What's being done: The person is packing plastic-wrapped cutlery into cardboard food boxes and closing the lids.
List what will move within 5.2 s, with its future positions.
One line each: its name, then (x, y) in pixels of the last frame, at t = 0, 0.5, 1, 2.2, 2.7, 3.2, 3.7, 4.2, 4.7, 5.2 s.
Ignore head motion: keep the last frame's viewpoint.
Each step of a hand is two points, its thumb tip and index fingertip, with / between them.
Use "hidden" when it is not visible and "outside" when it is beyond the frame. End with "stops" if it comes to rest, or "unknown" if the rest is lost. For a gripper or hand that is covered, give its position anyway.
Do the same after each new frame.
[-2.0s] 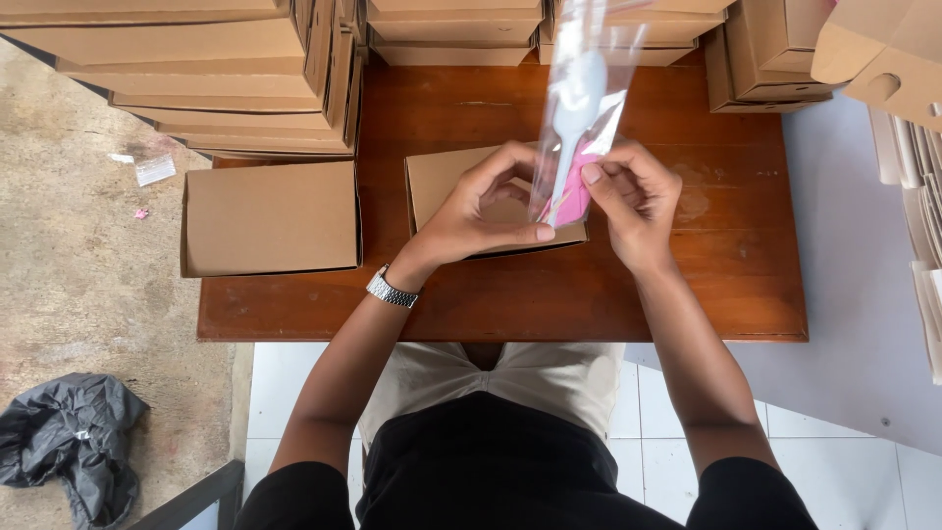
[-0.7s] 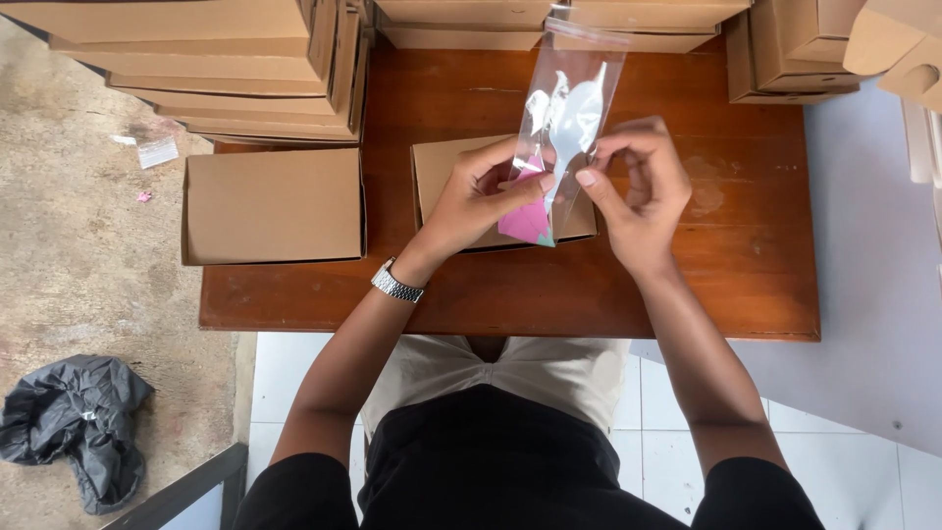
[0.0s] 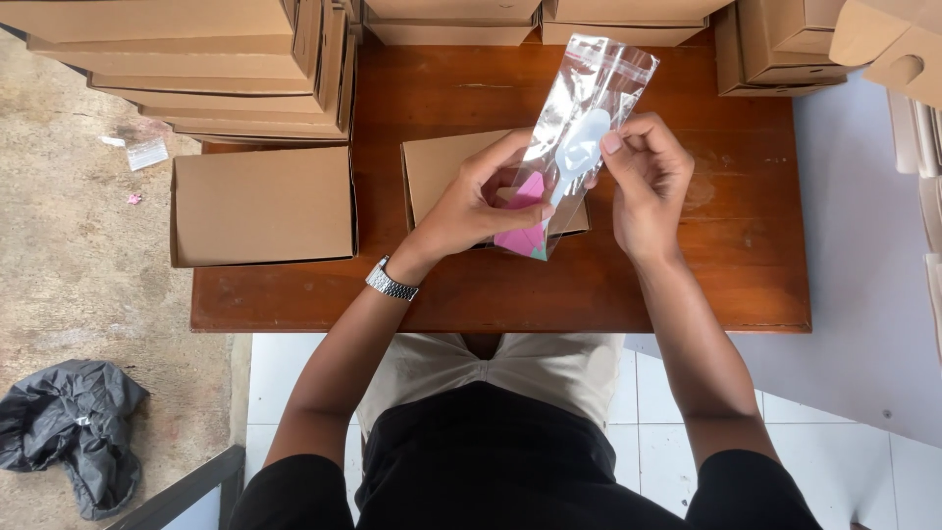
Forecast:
clear packet with white spoon and pink napkin: (574, 150) (551, 159) (524, 144) (556, 128) (564, 140) (550, 157) (552, 150) (560, 201) (557, 195) (640, 161)
left hand: (552, 208)/(560, 135) (534, 165)/(533, 151) (517, 141)/(521, 124) (534, 176)/(540, 146) (532, 179)/(535, 167) (526, 166)/(522, 155) (535, 158)/(532, 134) (540, 165)/(536, 154) (535, 167)/(534, 170) (512, 148)/(503, 109)
right hand: (613, 137)/(604, 144) (592, 148)/(588, 149) (552, 175)/(554, 178) (579, 167)/(578, 159) (581, 173)/(579, 173) (562, 182)/(565, 176) (564, 165)/(550, 157) (564, 153)/(567, 154) (579, 145)/(574, 148) (636, 116)/(640, 123)

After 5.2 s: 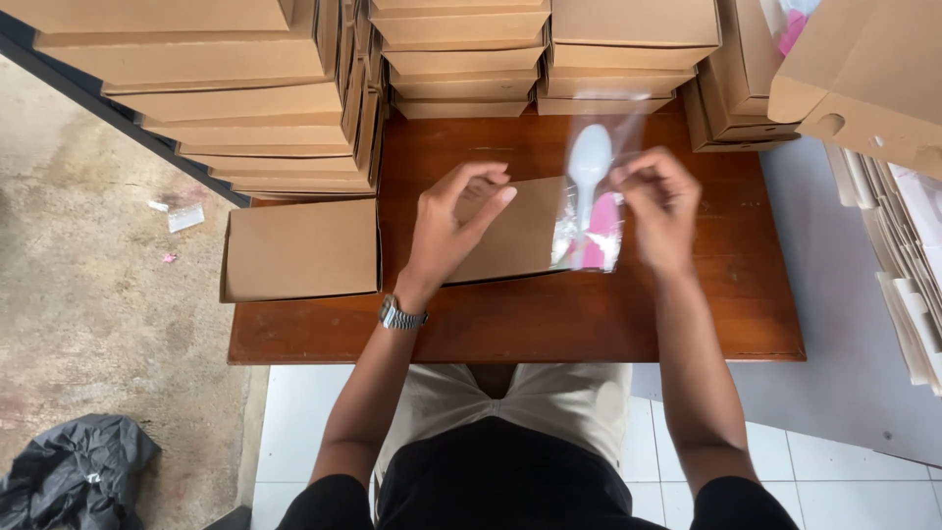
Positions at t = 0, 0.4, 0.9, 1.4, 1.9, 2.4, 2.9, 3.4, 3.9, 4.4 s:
clear packet with white spoon and pink napkin: (598, 184) (630, 235) (630, 235) (630, 235) (630, 235) (630, 235) (630, 235) (630, 235) (679, 236) (587, 223)
brown cardboard food box: (508, 230) (502, 225) (524, 249) (522, 251) (523, 249) (531, 247) (533, 255) (511, 227) (515, 230) (523, 231)
left hand: (513, 194)/(505, 164) (487, 285)/(497, 266) (485, 287)/(478, 244) (489, 297)/(460, 231) (490, 296)/(451, 223) (494, 313)/(436, 219) (499, 343)/(487, 250) (488, 305)/(437, 219) (489, 303)/(445, 221) (494, 316)/(447, 223)
right hand: (615, 168)/(620, 173) (664, 222)/(692, 181) (560, 316)/(549, 266) (574, 305)/(568, 261) (577, 305)/(572, 274) (624, 179)/(603, 174) (613, 119)/(598, 153) (639, 183)/(669, 193) (687, 256)/(695, 213) (609, 245)/(611, 212)

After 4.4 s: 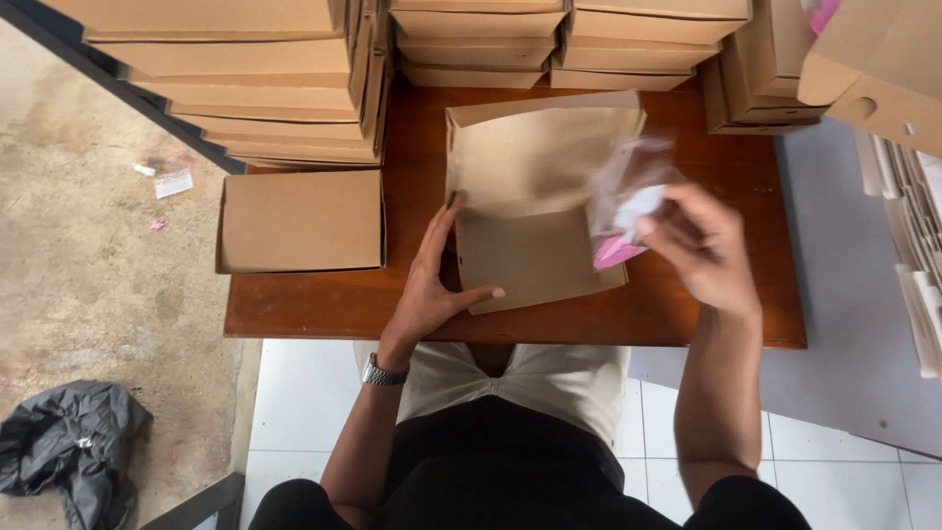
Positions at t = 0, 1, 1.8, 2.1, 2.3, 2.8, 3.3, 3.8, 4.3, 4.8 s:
clear packet with white spoon and pink napkin: (630, 203) (518, 256) (533, 260) (533, 260) (533, 260) hidden hidden hidden hidden hidden
brown cardboard food box: (539, 209) (537, 216) (540, 226) (540, 234) (543, 247) (541, 247) (534, 230) (532, 225) (530, 223) (530, 212)
left hand: (505, 296)/(459, 197) (507, 308)/(467, 207) (479, 255)/(461, 207) (461, 245)/(457, 211) (444, 239)/(457, 216) (448, 245)/(456, 208) (451, 249)/(452, 202) (449, 247)/(456, 206) (453, 246)/(456, 218) (458, 255)/(457, 215)
right hand: (628, 227)/(633, 193) (560, 267)/(548, 262) (642, 200)/(632, 193) (662, 202)/(640, 195) (667, 209)/(620, 205) (660, 293)/(611, 216) (609, 260)/(601, 221) (579, 297)/(590, 222) (558, 280)/(582, 227) (570, 261)/(605, 208)

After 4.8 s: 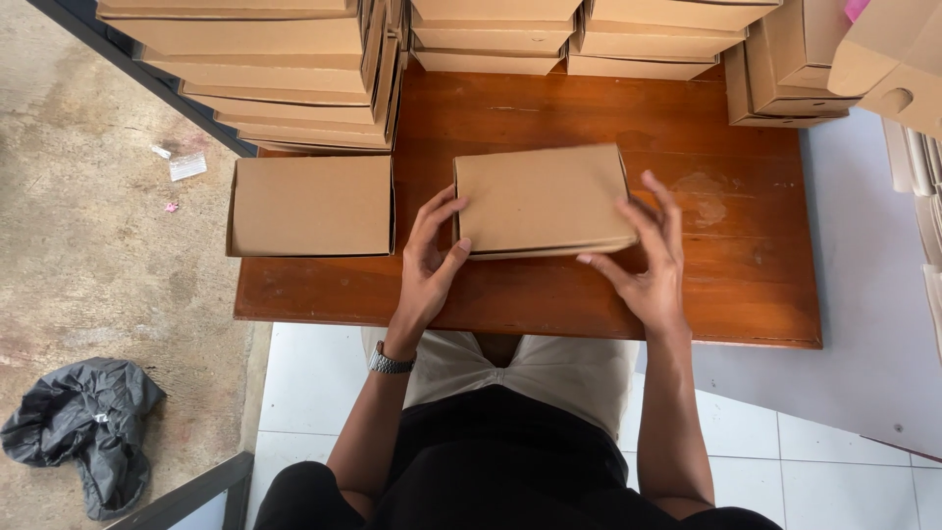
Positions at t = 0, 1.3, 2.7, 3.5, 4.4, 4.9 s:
brown cardboard food box: (542, 200) (551, 228) (296, 198) stops
brown cardboard food box: (680, 10) (680, 10) (680, 10) (680, 10) (680, 10) outside
left hand: (467, 243)/(466, 202) (528, 301)/(493, 204) (272, 253)/(179, 211) (255, 250)/(209, 226) (574, 220)/(578, 185) (568, 198)/(571, 188)
right hand: (581, 251)/(618, 197) (624, 269)/(637, 230) (676, 259)/(649, 236) (674, 257)/(649, 237) (695, 17)/outside (715, 7)/outside

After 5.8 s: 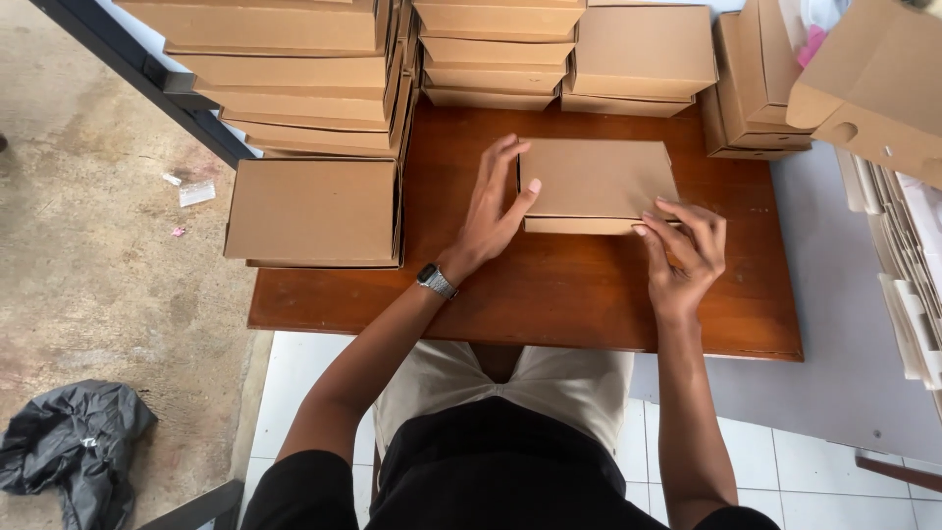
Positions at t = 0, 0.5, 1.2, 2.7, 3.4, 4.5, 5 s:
brown cardboard food box: (596, 184) (554, 191) (531, 178) stops
clear packet with white spoon and pink napkin: hidden hidden hidden outside (616, 200) (628, 144) (602, 150)
left hand: (536, 186)/(529, 145) (525, 189)/(531, 166) (543, 201)/(543, 182) (536, 200)/(540, 178) (499, 177)/(542, 178) (553, 211)/(549, 189) (556, 216)/(551, 193)
right hand: (637, 223)/(641, 216) (604, 236)/(608, 226) (789, 332)/(781, 318) outside (674, 220)/(646, 194) (605, 175)/(610, 156) (599, 168)/(592, 154)

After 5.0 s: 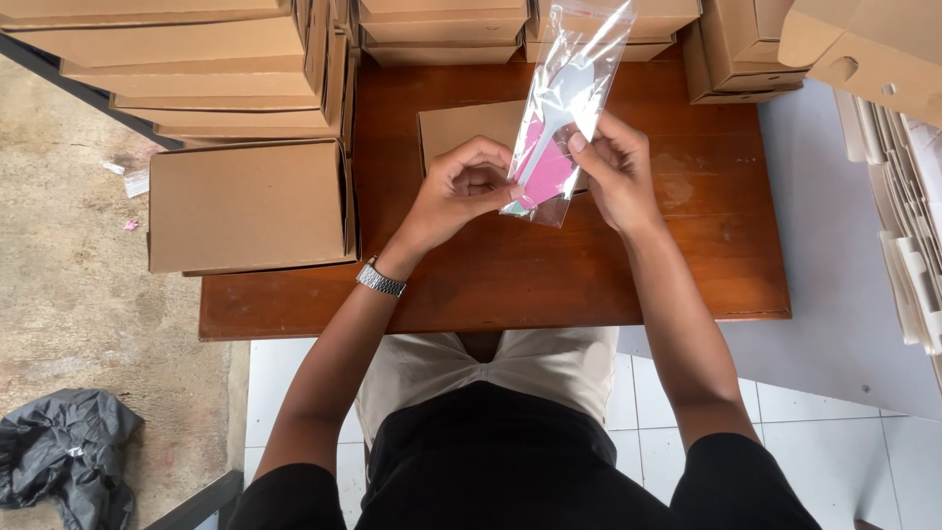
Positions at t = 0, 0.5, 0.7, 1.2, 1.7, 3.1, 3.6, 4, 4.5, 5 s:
clear packet with white spoon and pink napkin: (567, 115) (702, 112) (693, 136) (671, 185) (671, 185) (671, 185) (671, 185) (671, 185) (671, 185) hidden
bunch of wrapped spoon packets: hidden hidden hidden hidden outside outside outside (729, 63) (689, 155) (686, 163)
right hand: (566, 133)/(557, 116) (689, 144)/(689, 101) (688, 161)/(690, 142) unknown

